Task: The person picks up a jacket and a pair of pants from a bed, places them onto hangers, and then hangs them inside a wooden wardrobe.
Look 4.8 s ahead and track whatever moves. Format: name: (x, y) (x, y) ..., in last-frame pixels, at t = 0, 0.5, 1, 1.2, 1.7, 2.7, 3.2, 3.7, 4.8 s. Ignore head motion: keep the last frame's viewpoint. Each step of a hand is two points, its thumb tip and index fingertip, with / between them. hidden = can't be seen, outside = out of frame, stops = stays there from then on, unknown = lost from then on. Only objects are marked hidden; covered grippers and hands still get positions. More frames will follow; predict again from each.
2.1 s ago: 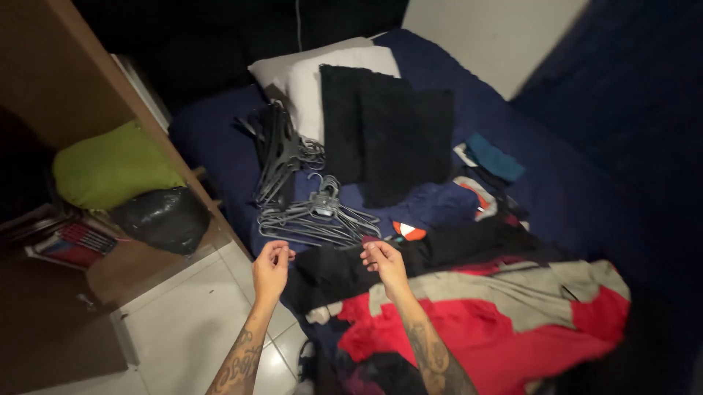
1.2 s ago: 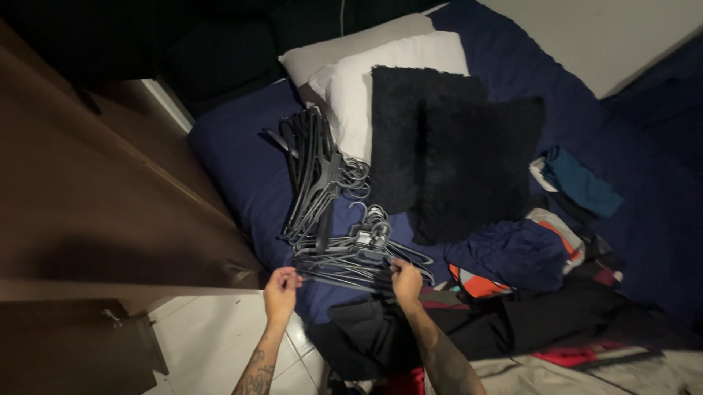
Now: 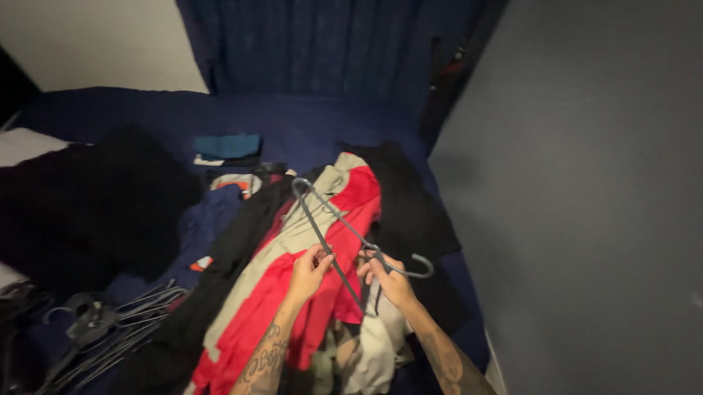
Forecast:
thin gray plastic hanger: (347, 250) (387, 247) (368, 238) (371, 240) (425, 253) (387, 237) (355, 256) (360, 222) outside
beige and red jacket: (297, 269) (310, 252) (317, 251) (316, 246) (334, 250) (339, 251) (310, 245) (304, 263) outside
left hand: (330, 258)/(331, 250) (314, 241)/(308, 228) (326, 244)/(321, 239) (357, 262)/(356, 256) (316, 216)/(314, 209) (344, 193)/(342, 194) (359, 215)/(354, 209) (327, 219)/(310, 217) outside
right hand: (371, 257)/(361, 253) (395, 249)/(395, 253) (362, 237)/(368, 241) (353, 235)/(366, 242) (415, 255)/(421, 259) (404, 233)/(403, 236) (360, 232)/(354, 232) (341, 220)/(346, 228) (193, 347)/(176, 342)

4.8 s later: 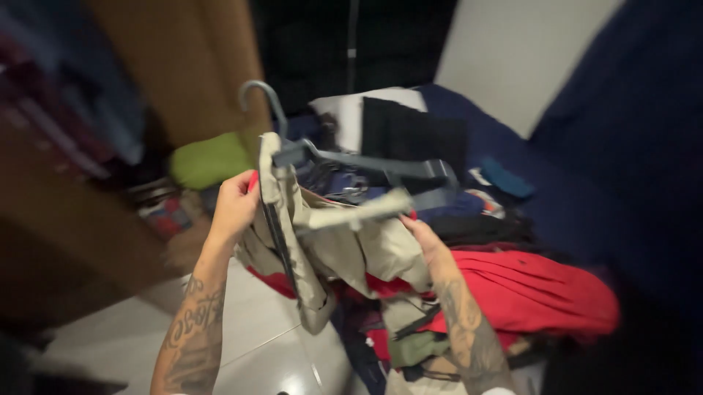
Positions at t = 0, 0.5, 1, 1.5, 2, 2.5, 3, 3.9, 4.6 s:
thin gray plastic hanger: (330, 178) (204, 221) (125, 191) (105, 195) (150, 174) (153, 157) (239, 146) (452, 236) (649, 216)
beige and red jacket: (335, 247) (222, 268) (140, 261) (109, 269) (145, 252) (158, 221) (216, 189) (353, 283) (517, 299)
left hand: (262, 183)/(255, 196) (147, 218)/(123, 238) (98, 219)/(77, 230) (73, 217)/(66, 237) (114, 232)/(103, 226) (133, 167)/(119, 146) (206, 124)/(206, 143) (431, 244)/(434, 231) (632, 225)/(644, 213)
right hand: (396, 229)/(391, 221) (303, 179)/(302, 188) (215, 205)/(218, 208) (162, 207)/(143, 191) (179, 186)/(170, 174) (187, 148)/(173, 141) (245, 159)/(259, 144) (432, 279)/(478, 273) outside

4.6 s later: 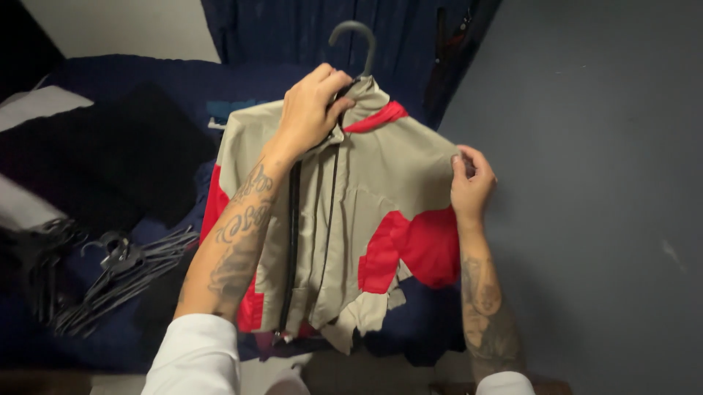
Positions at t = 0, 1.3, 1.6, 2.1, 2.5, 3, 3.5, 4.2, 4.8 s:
thin gray plastic hanger: (351, 86) (328, 152) stops
beige and red jacket: (341, 214) (342, 206) (344, 210) (335, 220) (323, 228) (321, 233) stops
left hand: (350, 100)/(349, 87) (335, 160)/(325, 156) (325, 157)/(318, 153) (306, 217)/(299, 212) (299, 290)/(289, 293) (308, 324)/(300, 323) (310, 332)/(305, 332) (342, 324)/(336, 319) (343, 317)/(343, 319)
right hand: (458, 158)/(458, 148) (329, 242)/(339, 239) (337, 246)/(343, 239) (350, 294)/(352, 274) (356, 303)/(359, 300) (357, 298)/(358, 292) (343, 306)/(343, 305) (341, 308)/(346, 311) (341, 302)/(352, 308)

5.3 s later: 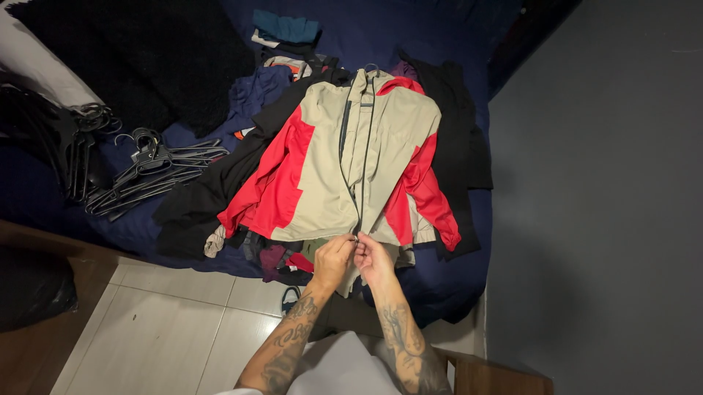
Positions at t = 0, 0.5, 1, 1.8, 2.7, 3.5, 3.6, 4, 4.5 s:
beige and red jacket: (351, 162) (352, 161) (351, 162) (355, 165) (353, 165) (352, 153) stops
left hand: (352, 243)/(354, 247) (352, 242)/(351, 245) (354, 238)/(353, 239) (363, 225)/(361, 220) (369, 146)/(366, 147) (374, 138)/(373, 135) (372, 127)/(371, 125) (376, 111)/(374, 109) (370, 92)/(369, 89)
right hand: (357, 232)/(362, 240) (353, 231)/(362, 241) (358, 233)/(365, 242) (361, 250)/(366, 254) (362, 251)/(360, 254) (368, 151)/(373, 153) (367, 155)/(373, 157) (370, 121)/(377, 127) (368, 96)/(370, 106)

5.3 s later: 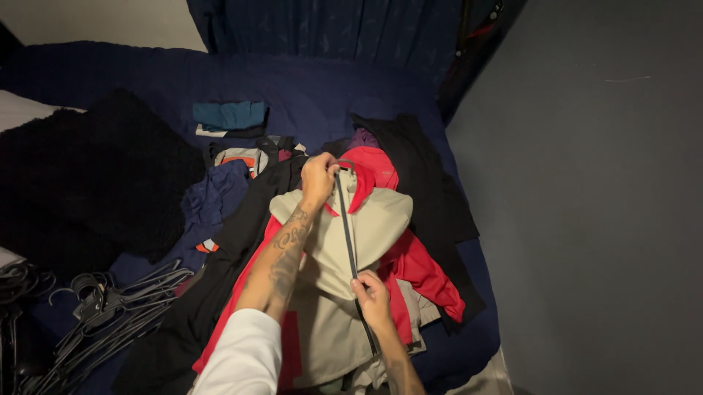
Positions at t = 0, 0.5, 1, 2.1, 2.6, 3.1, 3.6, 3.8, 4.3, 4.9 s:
beige and red jacket: (341, 269) (337, 266) (340, 246) (346, 257) (345, 245) stops
thick black hanger with metal hook: hidden hidden hidden hidden hidden hidden (161, 292) (161, 292) (195, 288) (128, 238)
left hand: (335, 166)/(333, 167) (343, 183)/(339, 181) (346, 170)/(343, 165) (280, 248)/(263, 241) (215, 358)/(188, 361) (126, 368)/(102, 372) (66, 346)/(31, 352) (83, 338)/(66, 340) (151, 331)/(123, 309) (126, 338)/(119, 325)
right hand: (353, 279)/(355, 291) (370, 202)/(368, 197) (353, 145)/(350, 141) (347, 250)/(348, 232) (275, 296)/(269, 274) (202, 289)/(196, 282) (165, 275)/(163, 274) (182, 270)/(179, 270) (214, 270)/(206, 262) (188, 214)/(174, 204)

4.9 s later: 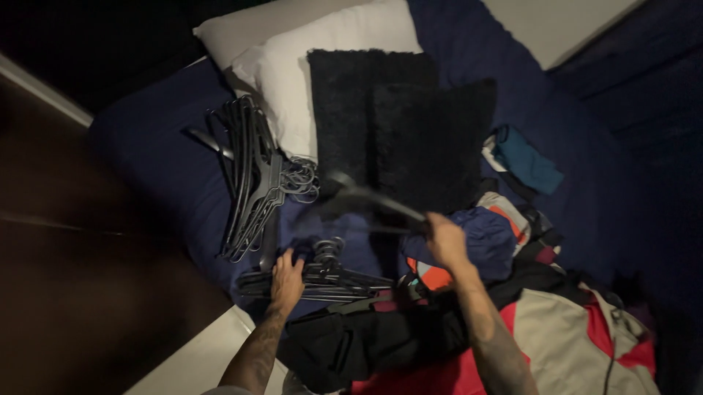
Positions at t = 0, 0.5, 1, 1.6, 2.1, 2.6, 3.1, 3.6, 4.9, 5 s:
thick black hanger with metal hook: (368, 206) (460, 193) outside outside outside outside outside outside outside outside
left hand: (299, 276)/(302, 260) (403, 259)/(399, 229) outside outside outside outside outside outside outside outside
right hand: (429, 236)/(425, 215) (485, 275)/(486, 266) outside outside outside outside outside outside outside outside

